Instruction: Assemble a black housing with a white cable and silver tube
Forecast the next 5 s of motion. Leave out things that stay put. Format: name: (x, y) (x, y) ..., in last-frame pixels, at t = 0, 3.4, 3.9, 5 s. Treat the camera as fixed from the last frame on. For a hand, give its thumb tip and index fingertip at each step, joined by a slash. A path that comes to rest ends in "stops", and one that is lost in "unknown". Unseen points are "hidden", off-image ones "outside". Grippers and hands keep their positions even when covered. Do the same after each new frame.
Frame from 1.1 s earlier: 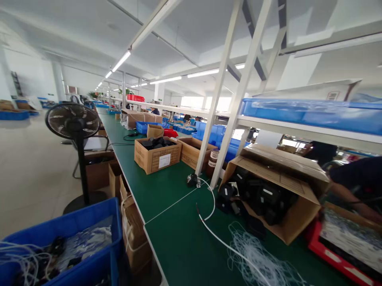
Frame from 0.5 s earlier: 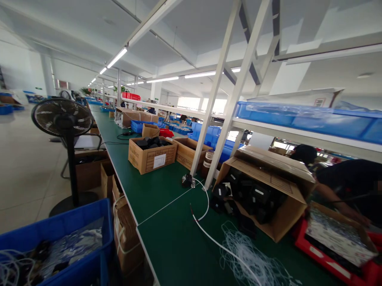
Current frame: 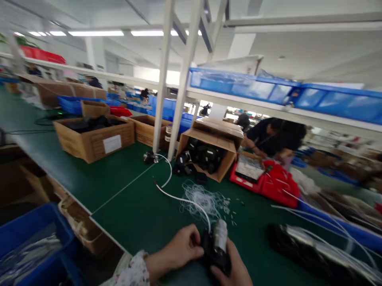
black housing with white cable and silver tube: (149, 158) (142, 200) (187, 243) (186, 244)
black housing with white cable and silver tube: (217, 249) hidden (280, 240) (280, 240)
left hand: (208, 252)/(200, 246) (147, 203)/(139, 190) (182, 266)/(184, 222) (181, 257)/(185, 222)
right hand: (213, 260)/(217, 236) (184, 237)/(177, 228) (200, 237)/(194, 232) (192, 178)/(192, 180)

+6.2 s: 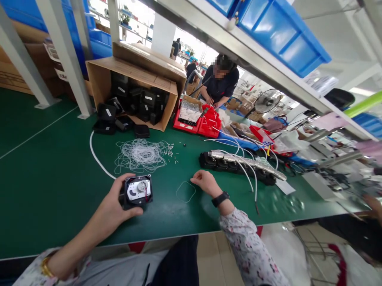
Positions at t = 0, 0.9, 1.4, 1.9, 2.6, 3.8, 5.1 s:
thin white gasket ring: (186, 191) (133, 229) (146, 191) (141, 185) (143, 192) stops
left hand: (145, 205)/(134, 177) (143, 208)/(140, 177) (143, 211)/(140, 178) (143, 207)/(134, 175) (141, 211)/(131, 178) (142, 211)/(130, 185) (133, 193)/(133, 182)
right hand: (193, 179)/(194, 179) (138, 201)/(137, 207) (150, 178)/(150, 182) (143, 175)/(138, 175) (135, 179)/(141, 178) (139, 176)/(139, 181) (153, 179)/(149, 187)

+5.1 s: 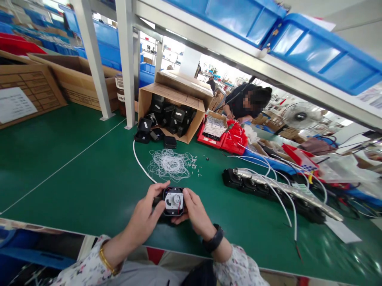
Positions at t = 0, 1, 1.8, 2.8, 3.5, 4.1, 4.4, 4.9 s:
black housing with white cable and silver tube: (173, 202) (174, 197) (174, 198) (170, 199) (166, 200) (162, 210) (154, 215) (168, 196)
black plastic cover: (170, 142) (170, 142) (168, 138) (190, 199) (179, 194) (166, 205) (152, 225) (168, 210)
left hand: (166, 198)/(166, 188) (169, 206)/(167, 178) (165, 210)/(165, 179) (174, 216)/(166, 183) (175, 218)/(163, 176) (166, 207)/(166, 182) (150, 239)/(151, 209) (166, 210)/(155, 177)
right hand: (183, 188)/(177, 195) (177, 212)/(182, 182) (165, 138)/(172, 133) (181, 221)/(188, 183) (173, 217)/(179, 177) (165, 219)/(168, 199) (152, 247)/(160, 215) (184, 205)/(171, 196)

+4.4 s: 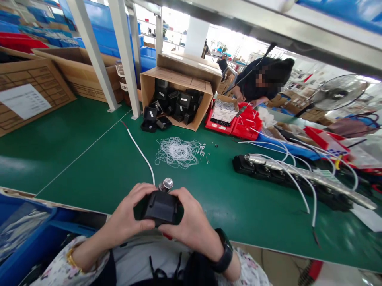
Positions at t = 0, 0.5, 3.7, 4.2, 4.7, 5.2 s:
black housing with white cable and silver tube: (162, 199) (176, 182) (187, 185) (186, 185) stops
black plastic cover: (161, 208) (177, 195) (187, 195) (186, 198) stops
left hand: (158, 221)/(159, 194) (174, 195)/(163, 165) (175, 175)/(180, 177) (167, 194)/(176, 176) (170, 198)/(176, 176) (163, 184)/(167, 177)
right hand: (162, 228)/(168, 199) (192, 191)/(178, 182) (199, 181)/(193, 180) (212, 162)/(212, 156) (202, 154)/(202, 153) (205, 154)/(207, 155)

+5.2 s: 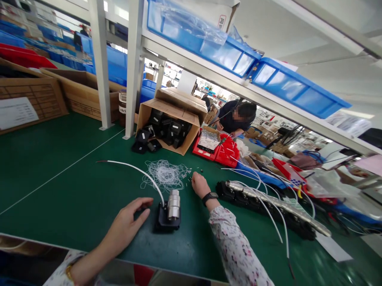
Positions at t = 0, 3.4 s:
black housing with white cable and silver tube: (169, 213) (265, 211)
black plastic cover: (168, 226) (263, 219)
left hand: (149, 209)/(153, 202) (296, 201)/(280, 185)
right hand: (191, 179)/(192, 180) (245, 205)/(259, 194)

